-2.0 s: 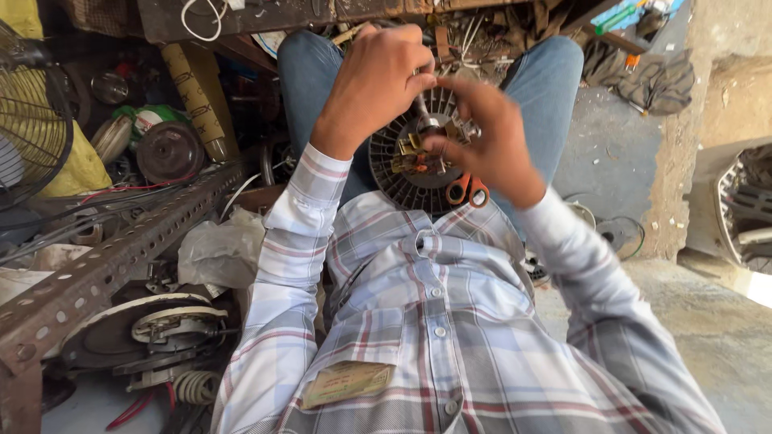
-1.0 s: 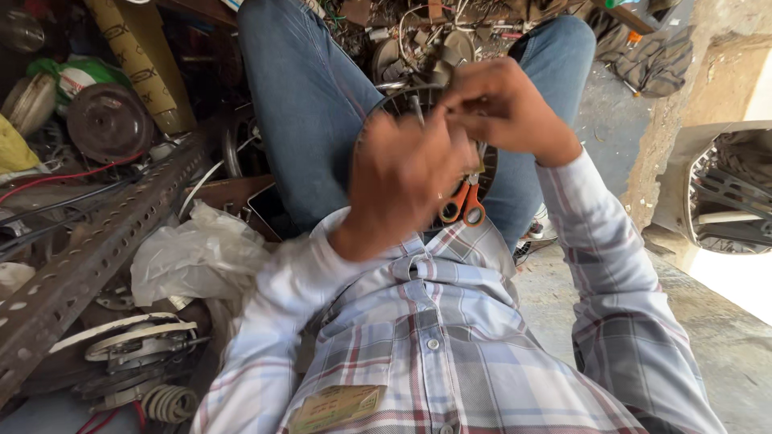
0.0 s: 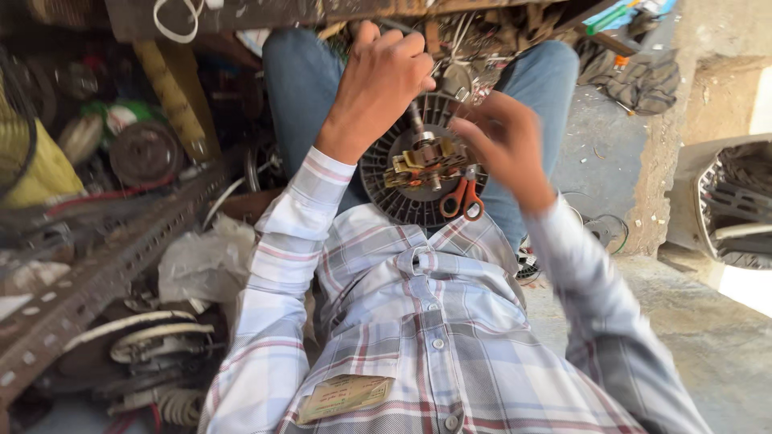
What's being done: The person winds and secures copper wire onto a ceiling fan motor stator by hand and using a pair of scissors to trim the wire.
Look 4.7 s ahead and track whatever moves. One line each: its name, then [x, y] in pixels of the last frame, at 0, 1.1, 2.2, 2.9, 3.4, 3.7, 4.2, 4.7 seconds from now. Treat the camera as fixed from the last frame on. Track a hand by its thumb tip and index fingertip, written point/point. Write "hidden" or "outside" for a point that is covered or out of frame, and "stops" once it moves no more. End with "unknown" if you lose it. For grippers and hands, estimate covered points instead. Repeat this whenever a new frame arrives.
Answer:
thin copper wire: [427, 96] [421, 86] [410, 78] [411, 179] [450, 103] [431, 183] [413, 119] [440, 113]
fan motor stator with shaft: [427, 160] [427, 160] [427, 160] [428, 150] [427, 155] [427, 155] [425, 166] [430, 179]
left hand: [436, 80]/[418, 79] [427, 72]/[406, 71] [422, 50]/[396, 56] [403, 178]/[394, 184] [446, 81]/[438, 89] [430, 207]/[426, 209] [418, 94]/[401, 98] [440, 109]/[437, 113]
right hand: [456, 124]/[466, 118] [447, 112]/[455, 104] [439, 121]/[454, 109] [435, 199]/[424, 179] [425, 108]/[429, 104] [443, 123]/[442, 113] [436, 193]/[440, 175] [439, 123]/[425, 104]

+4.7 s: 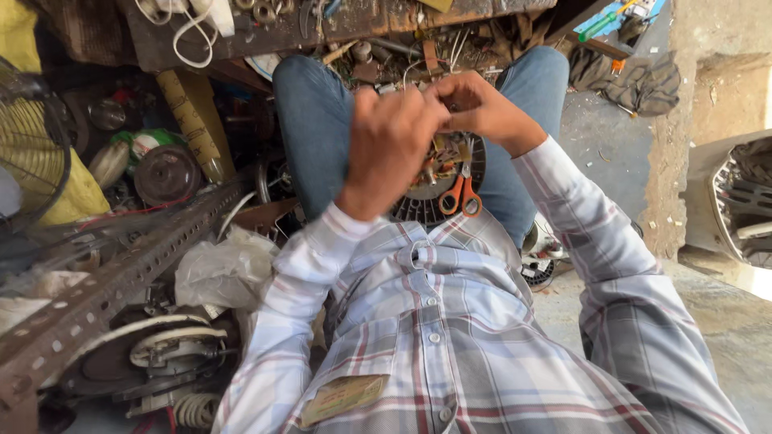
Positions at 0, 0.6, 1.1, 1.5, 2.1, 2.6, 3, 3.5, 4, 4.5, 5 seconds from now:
thin copper wire: [439, 118] [434, 174] [438, 168] [450, 173] [336, 164] [407, 140] [436, 107] [342, 174] [408, 136] [389, 133] [422, 121]
fan motor stator with shaft: [442, 154] [442, 154] [442, 154] [442, 154] [442, 154] [420, 158] stops
left hand: [437, 112]/[435, 116] [438, 205]/[432, 208] [442, 176]/[440, 169] [445, 181]/[441, 171] [422, 231]/[423, 229] [410, 134]/[392, 128] [445, 79]/[433, 82] [420, 218]/[416, 217] [407, 129]/[390, 127] [388, 121]/[370, 116] [438, 72]/[419, 78]
right hand: [440, 129]/[425, 112] [436, 132]/[432, 127] [448, 161]/[441, 145] [452, 135]/[451, 130] [449, 131]/[448, 127] [429, 205]/[426, 178] [422, 117]/[419, 107] [437, 196]/[428, 176] [434, 200]/[427, 179] [428, 198]/[424, 178] [420, 123]/[417, 118]

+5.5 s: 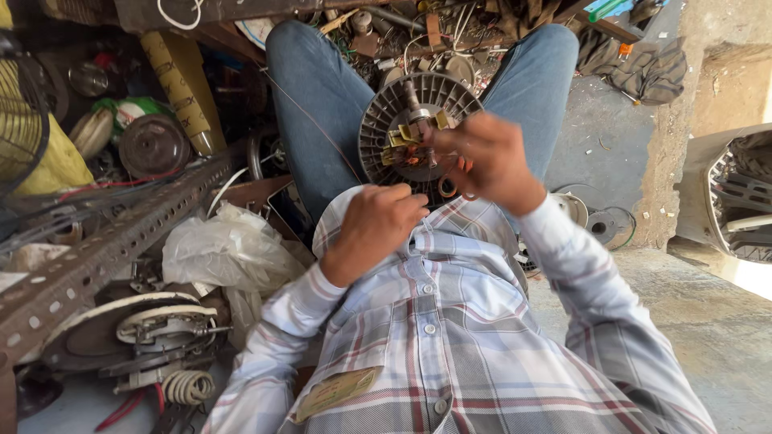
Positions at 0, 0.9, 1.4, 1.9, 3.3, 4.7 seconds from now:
thin copper wire: [323, 130] [434, 108] [410, 144] [412, 80] [414, 73] [397, 103]
fan motor stator with shaft: [415, 137] [454, 126] [429, 134] [427, 136] [427, 136] [426, 128]
left hand: [429, 215]/[425, 202] [446, 131]/[435, 140] [407, 135]/[396, 143] [413, 68]/[393, 56] [426, 42]/[400, 39] [401, 85]/[385, 78]
right hand: [443, 153]/[438, 140] [436, 98]/[439, 93] [434, 184]/[431, 156] [433, 81]/[458, 86] [415, 110]/[414, 106] [436, 175]/[433, 152]

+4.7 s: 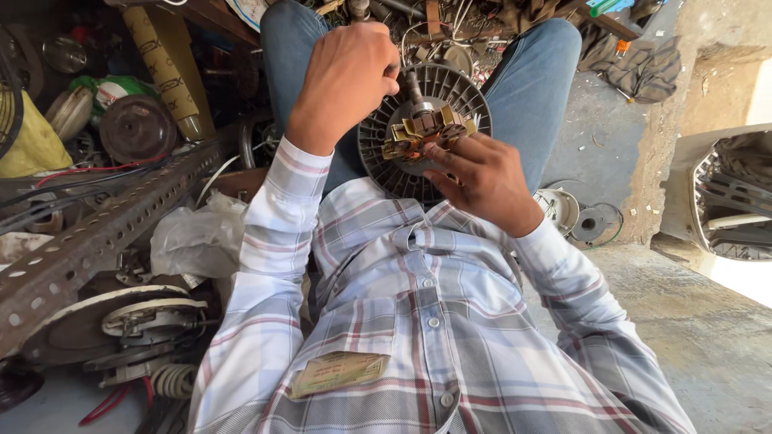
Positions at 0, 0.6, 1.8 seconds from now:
thin copper wire: [396, 101] [433, 114] [431, 89]
fan motor stator with shaft: [426, 130] [446, 127] [446, 127]
left hand: [400, 83]/[384, 76] [451, 146]/[442, 154] [440, 116]/[430, 124]
right hand: [434, 177]/[432, 154] [442, 99]/[432, 95] [428, 90]/[425, 81]

